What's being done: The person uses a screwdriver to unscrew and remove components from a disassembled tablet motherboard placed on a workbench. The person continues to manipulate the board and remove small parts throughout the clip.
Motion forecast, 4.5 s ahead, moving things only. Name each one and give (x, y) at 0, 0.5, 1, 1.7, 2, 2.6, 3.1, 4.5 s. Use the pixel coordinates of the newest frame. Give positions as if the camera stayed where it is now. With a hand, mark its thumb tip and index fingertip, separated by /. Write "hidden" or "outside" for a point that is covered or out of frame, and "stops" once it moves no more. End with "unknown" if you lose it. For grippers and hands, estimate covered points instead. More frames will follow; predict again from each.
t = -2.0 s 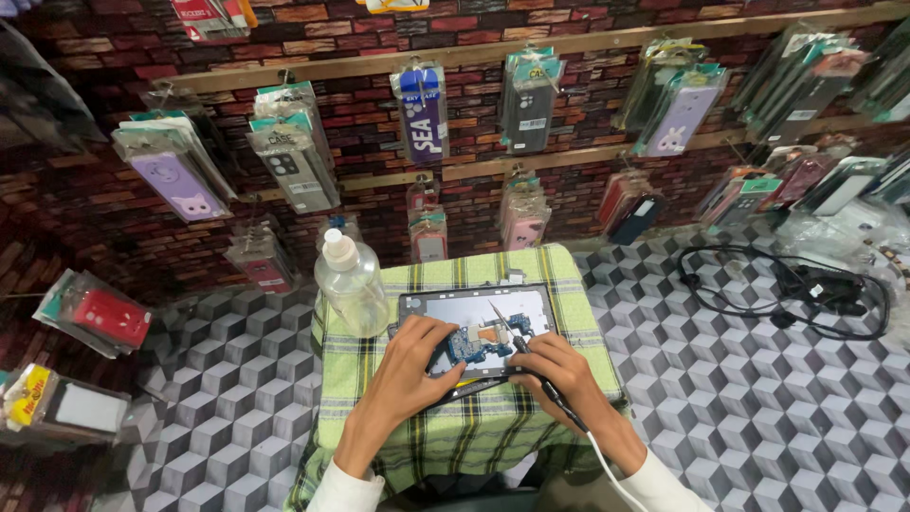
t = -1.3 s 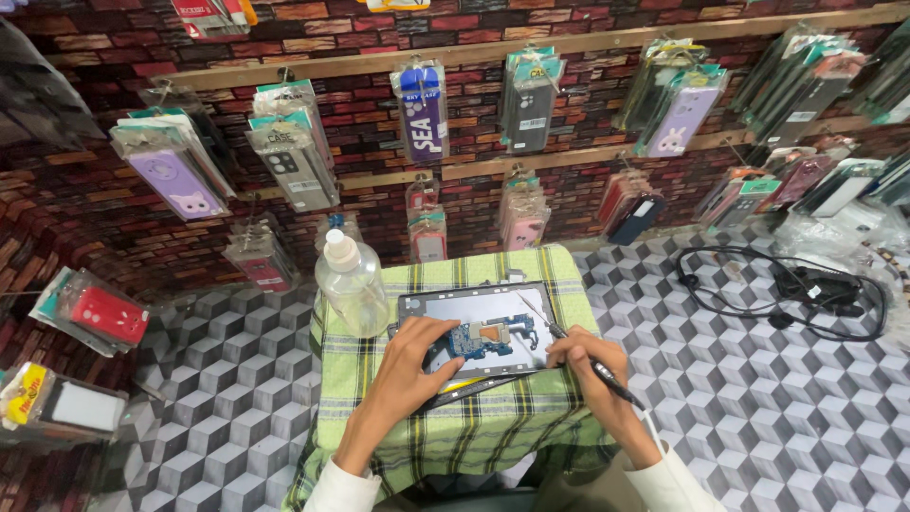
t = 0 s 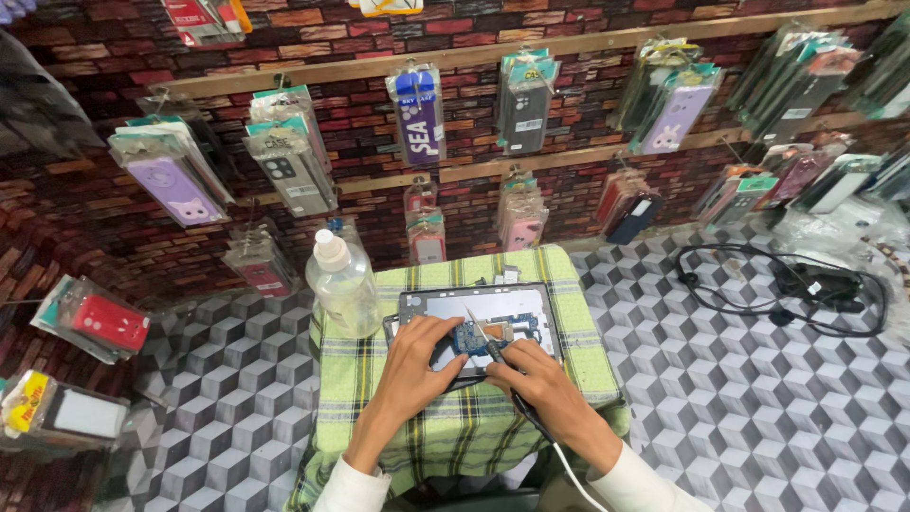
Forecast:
black corded soldering iron: (506, 375) (563, 362) (550, 362) (581, 356) (579, 356) (576, 363) stops
right hand: (492, 386)/(492, 371) (529, 370)/(541, 356) (523, 369)/(528, 353) (568, 346)/(548, 347) (569, 348)/(554, 328) (556, 354)/(552, 340) (546, 356)/(550, 344) (546, 354)/(549, 342)

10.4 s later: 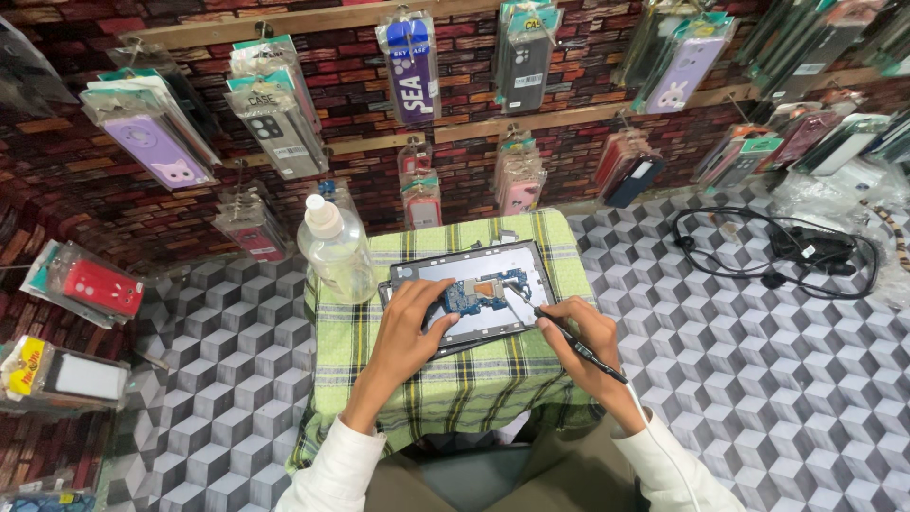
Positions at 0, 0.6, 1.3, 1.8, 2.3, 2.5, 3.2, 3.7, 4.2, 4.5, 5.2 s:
black corded soldering iron: (564, 330) (566, 333) (577, 334) (583, 327) (579, 323) (579, 325) (582, 335) stops
left hand: (456, 317)/(450, 279) (453, 317)/(451, 279) (449, 317)/(452, 277) (449, 308)/(449, 273) (439, 296)/(438, 281) stops
right hand: (543, 322)/(546, 310) (542, 323)/(548, 312) (557, 323)/(558, 310) (562, 317)/(562, 304) (562, 316)/(562, 305) (560, 318)/(560, 306) (563, 323)/(564, 321) stops

